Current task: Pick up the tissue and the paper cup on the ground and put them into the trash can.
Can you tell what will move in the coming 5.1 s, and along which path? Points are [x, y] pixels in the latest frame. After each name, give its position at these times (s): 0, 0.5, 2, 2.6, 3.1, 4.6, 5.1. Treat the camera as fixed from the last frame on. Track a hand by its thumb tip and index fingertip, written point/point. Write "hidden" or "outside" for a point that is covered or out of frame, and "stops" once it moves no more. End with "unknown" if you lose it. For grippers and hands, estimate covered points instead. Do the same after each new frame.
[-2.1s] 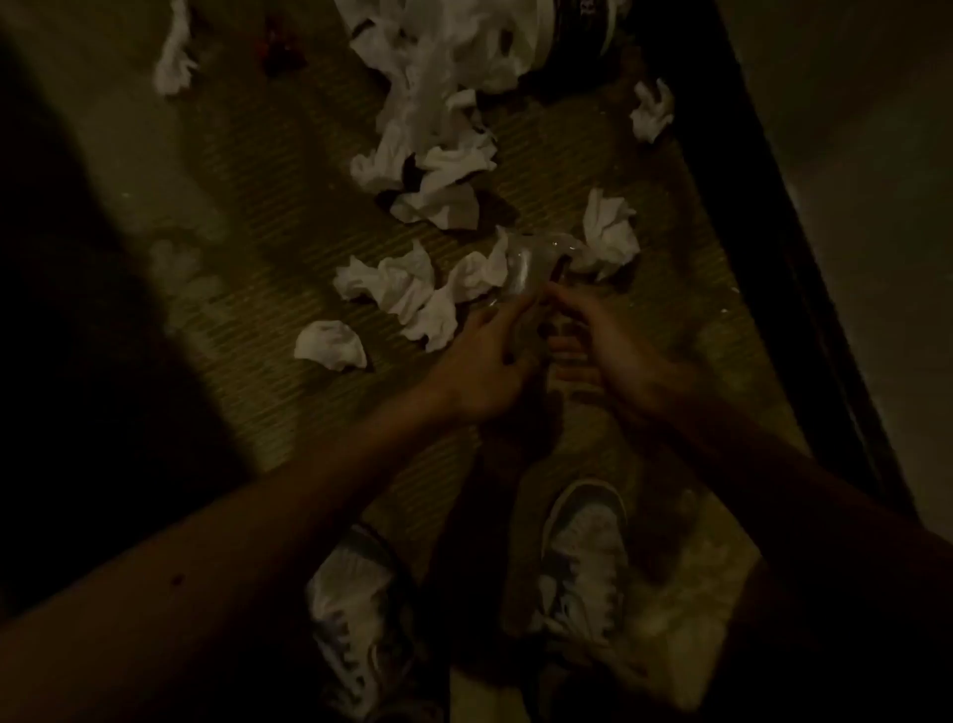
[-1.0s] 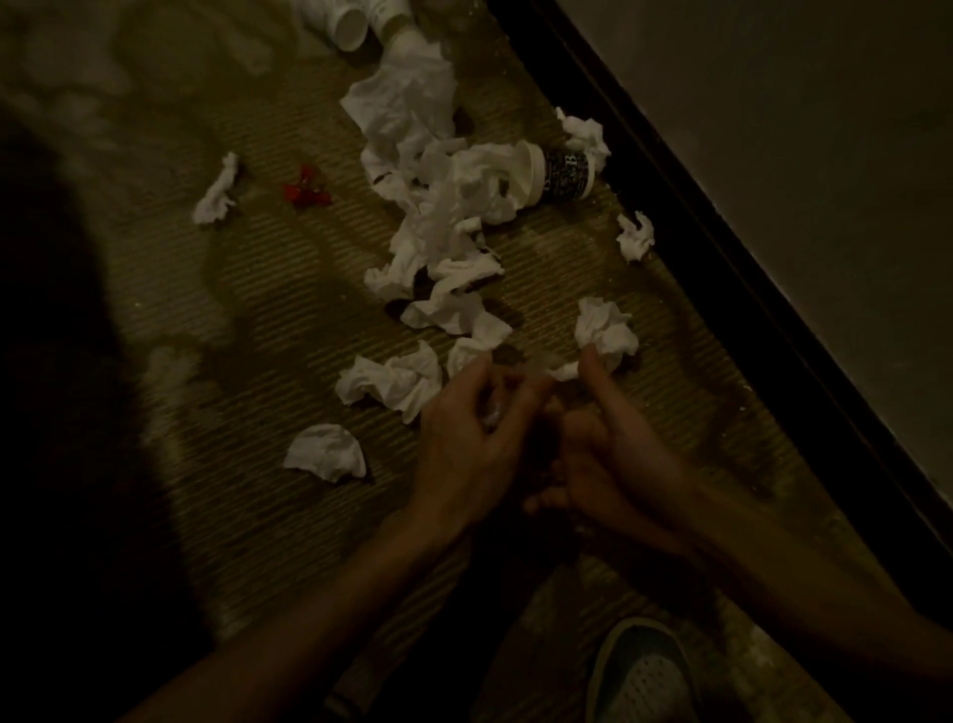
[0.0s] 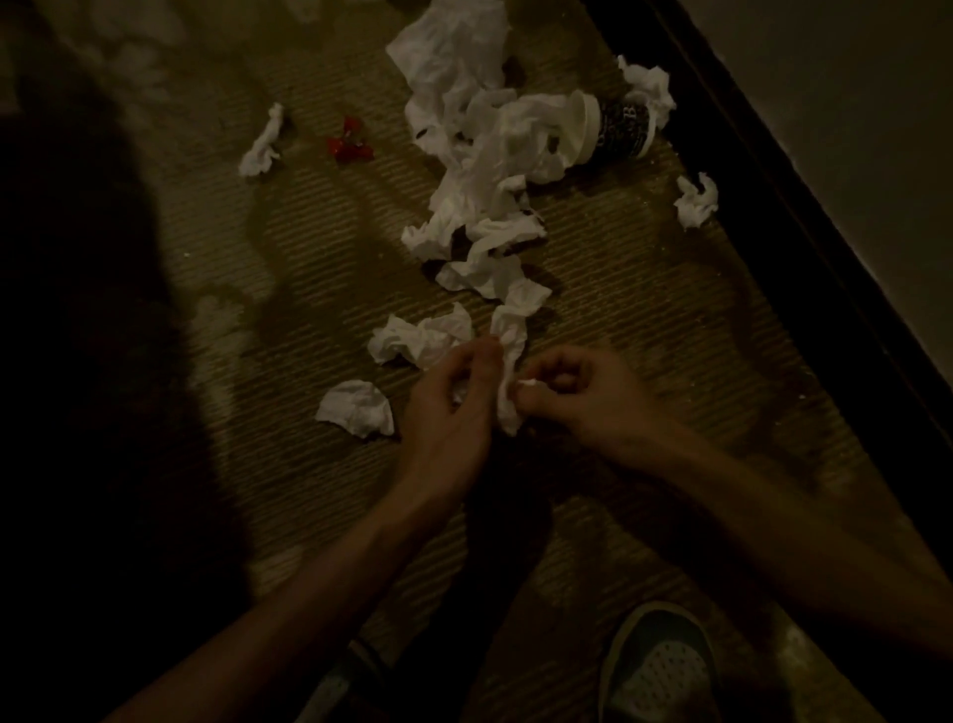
crumpled white tissue: [526, 388] [420, 399] hidden hidden hidden hidden hidden
crumpled white tissue: [512, 350] [492, 362] [328, 422] [295, 426] [311, 427] [544, 223] [552, 184]
crumpled white tissue: [418, 337] [418, 337] [402, 355] [268, 360] [268, 377] [506, 174] [523, 123]
rounded white tissue wad: [356, 407] [356, 407] [299, 394] [260, 397] [252, 405] hidden hidden
black printed paper cup: [612, 128] [612, 128] [612, 128] [612, 128] [612, 128] [601, 158] [567, 165]
left hand: [498, 330]/[513, 338] [424, 350]/[442, 404] [332, 372]/[359, 393] [311, 378]/[327, 384] [306, 392]/[296, 383] [546, 178]/[553, 205] [566, 134]/[549, 178]
right hand: [504, 396]/[510, 381] [498, 384]/[502, 316] [407, 350]/[423, 383] [369, 339]/[353, 373] [369, 411]/[378, 416] [601, 197]/[640, 112] [545, 205]/[600, 132]

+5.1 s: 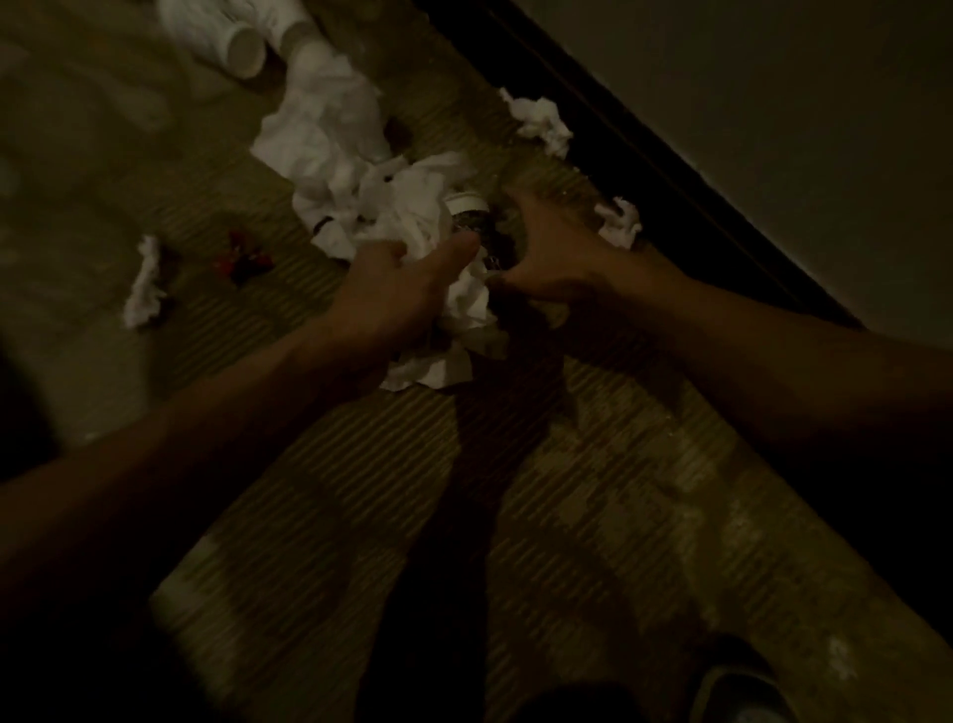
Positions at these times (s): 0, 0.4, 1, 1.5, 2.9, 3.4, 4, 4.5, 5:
crumpled white tissue: [469, 303] [403, 317] outside hidden hidden hidden hidden hidden hidden
crumpled white tissue: [420, 227] [346, 247] hidden hidden hidden hidden hidden hidden hidden
black printed paper cup: [479, 228] [457, 239] hidden hidden hidden hidden hidden hidden hidden
crumpled white tissue: [432, 365] [432, 365] [432, 365] [432, 365] [432, 365] [432, 365] [386, 336] [441, 318] [397, 348]
left hand: [469, 226]/[465, 268] [394, 250]/[395, 277] unknown
right hand: [469, 280]/[503, 184] [446, 278]/[480, 186] unknown

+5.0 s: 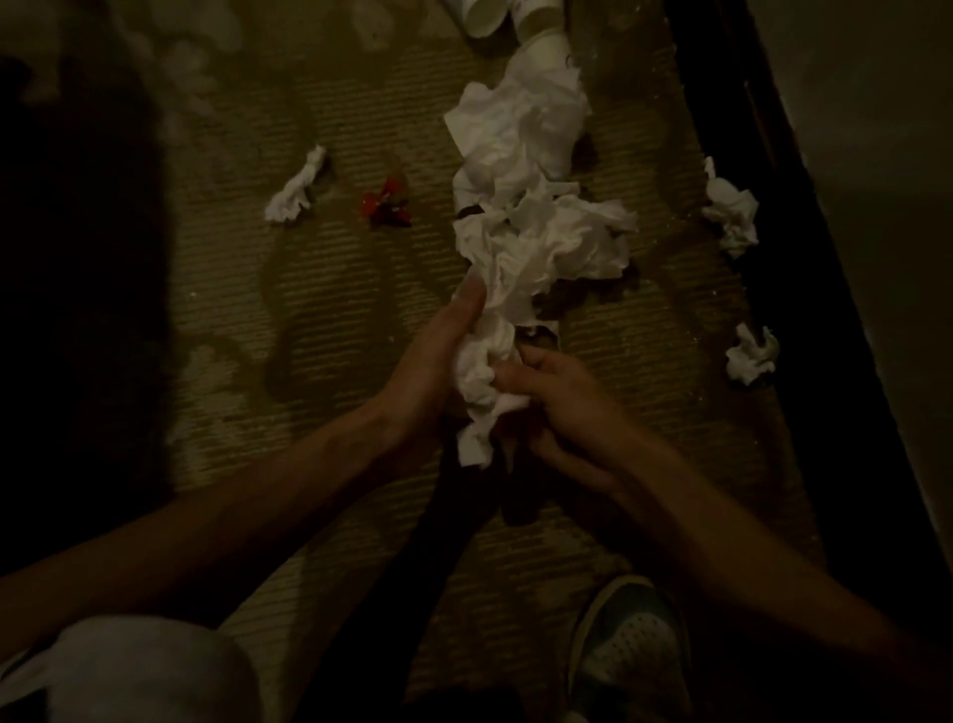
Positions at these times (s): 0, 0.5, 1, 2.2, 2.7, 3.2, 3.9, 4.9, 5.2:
crumpled white tissue: [484, 385] [461, 407] [513, 401] [547, 368] [515, 374] [463, 333] [388, 284] [395, 247] [392, 234]
large crumpled white tissue: [539, 246] [539, 246] [539, 246] [539, 246] [539, 246] [527, 253] [480, 317] [452, 323] [472, 326]
large white tissue sheet: [517, 127] [517, 127] [517, 127] [517, 127] [517, 127] [517, 127] [517, 127] [517, 127] [479, 143]
left hand: [484, 279]/[530, 301] [475, 333]/[493, 344] [541, 280]/[562, 319] [577, 320]/[607, 292] [545, 243]/[547, 279] [485, 261]/[469, 304] [425, 248]/[421, 282] [436, 214]/[421, 246] [426, 202]/[419, 234]
right hand: [479, 371]/[458, 357] [497, 364]/[486, 348] [716, 373]/[711, 359] [682, 251]/[683, 221] [543, 302]/[535, 328] [528, 244]/[560, 223] [451, 304]/[463, 294] [471, 201]/[452, 239] [469, 213]/[478, 123]

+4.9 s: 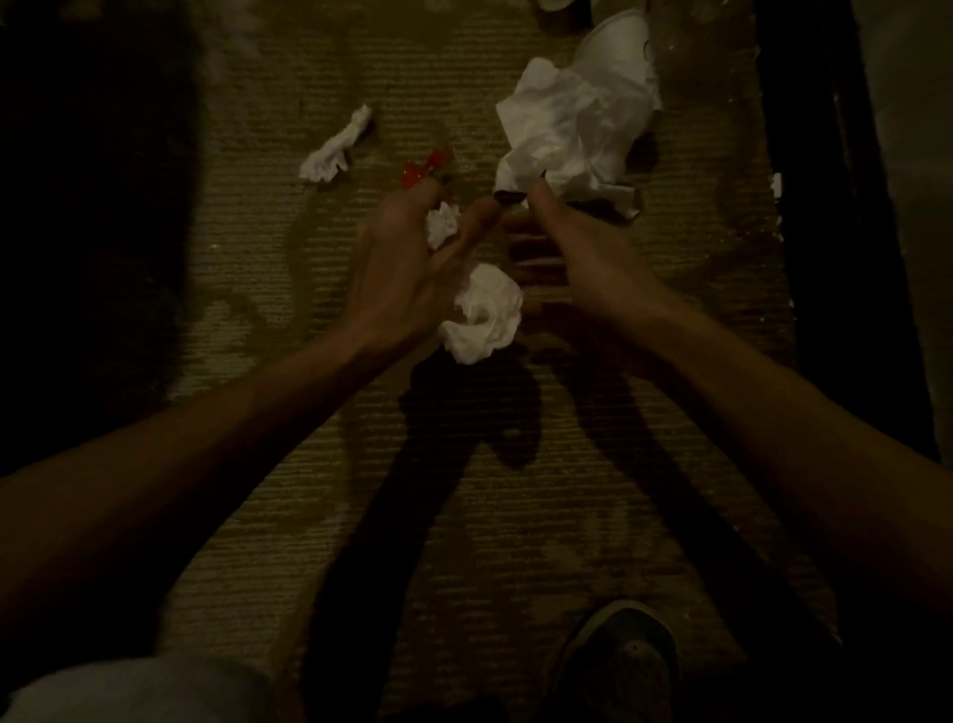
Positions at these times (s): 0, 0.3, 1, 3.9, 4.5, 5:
crumpled white tissue: [442, 225] [438, 213] [421, 319] hidden hidden hidden
large crumpled white tissue: [481, 313] [500, 318] [488, 312] hidden hidden hidden
large white tissue sheet: [570, 131] [537, 124] [535, 174] hidden hidden hidden
left hand: [487, 195]/[462, 227] [476, 180]/[462, 214] [433, 173]/[445, 198] unknown
right hand: [526, 186]/[496, 225] [516, 199]/[540, 102] [509, 174]/[535, 145] unknown

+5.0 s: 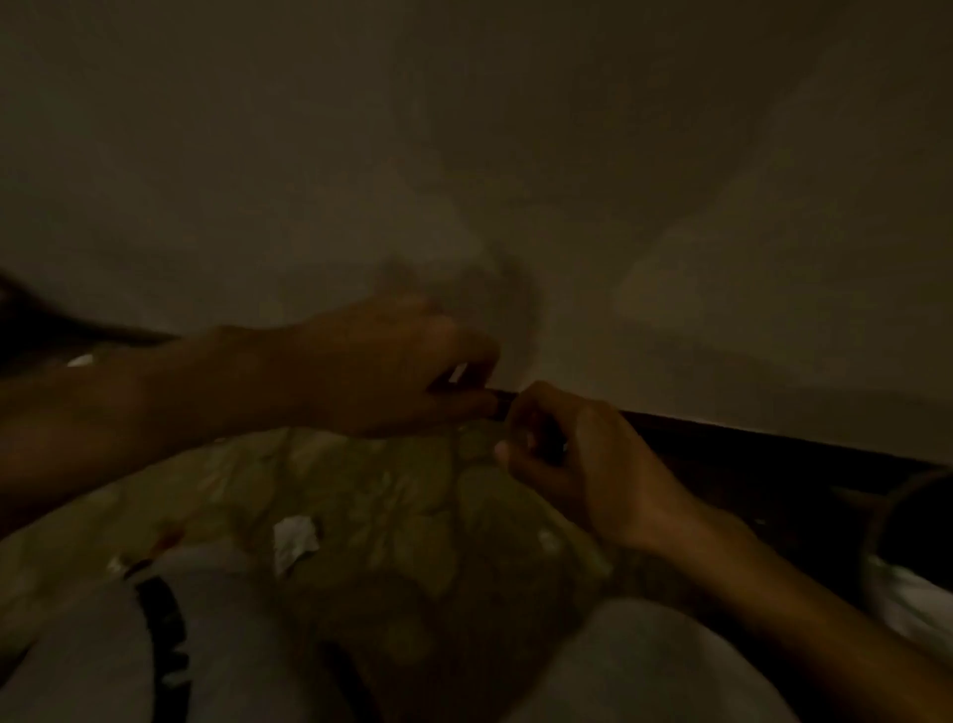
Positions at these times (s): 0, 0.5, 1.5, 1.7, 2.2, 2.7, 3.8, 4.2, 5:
white tissue scrap: [295, 543] [295, 543] [195, 534] [203, 544] [205, 554] [211, 561] [159, 397] [214, 409] [203, 442]
twisted white tissue: [104, 589] [104, 589] [104, 589] [101, 583] [154, 547] [194, 551] hidden hidden hidden
white smiley paper cup: [192, 432] [192, 432] [192, 432] [192, 432] [192, 432] [192, 432] [192, 432] [185, 428] [176, 481]
left hand: [501, 401]/[466, 396] [293, 528]/[296, 519] [136, 533]/[143, 525] [92, 574]/[103, 571] [136, 563]/[145, 560] [173, 548]/[156, 552] [122, 392]/[124, 390] [145, 435]/[143, 440] [146, 438]/[142, 470]
right hand: [494, 446]/[505, 430] [339, 521]/[328, 514] [169, 530]/[162, 536] [177, 528]/[175, 546] [179, 532]/[171, 557] [179, 544]/[170, 557] [102, 384]/[96, 408] [163, 400]/[168, 413] [156, 452]/[158, 451]

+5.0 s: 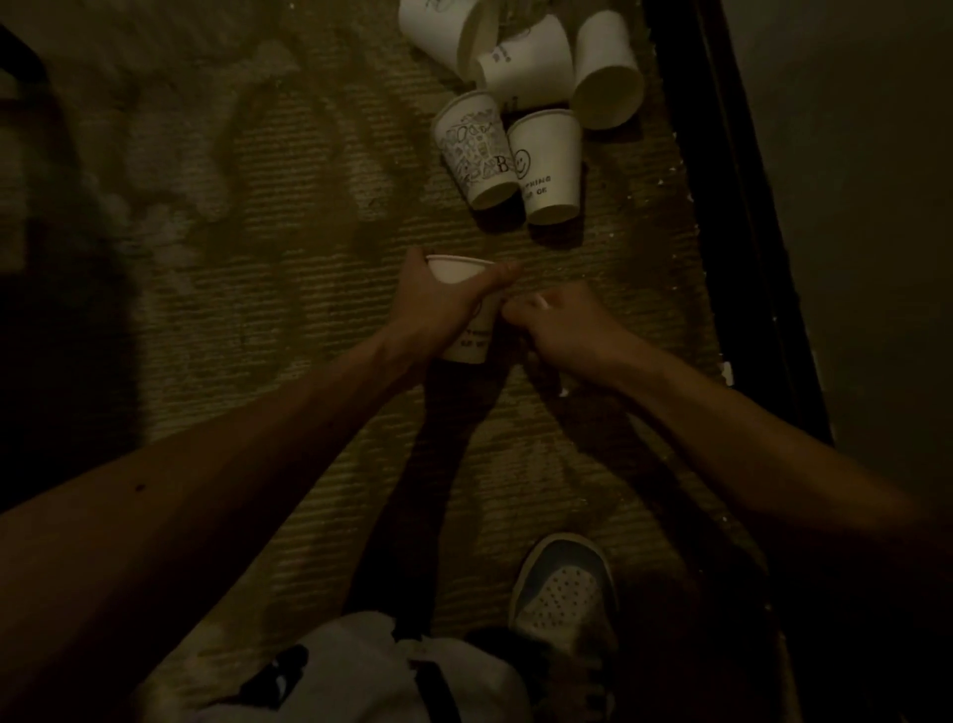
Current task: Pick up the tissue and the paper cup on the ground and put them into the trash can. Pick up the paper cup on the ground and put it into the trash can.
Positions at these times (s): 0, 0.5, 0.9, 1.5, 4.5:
white smiley paper cup: [463, 307] [459, 264] [453, 266] [383, 579] hidden
white smiley paper cup: [546, 164] [552, 168] [553, 171] [593, 549] hidden
left hand: [518, 259]/[452, 254] [501, 199]/[455, 209] [501, 213]/[442, 207] [463, 617]/[377, 520] unknown
right hand: [504, 304]/[512, 335] [550, 165]/[595, 180] [524, 190]/[564, 201] [541, 621]/[568, 621] unknown

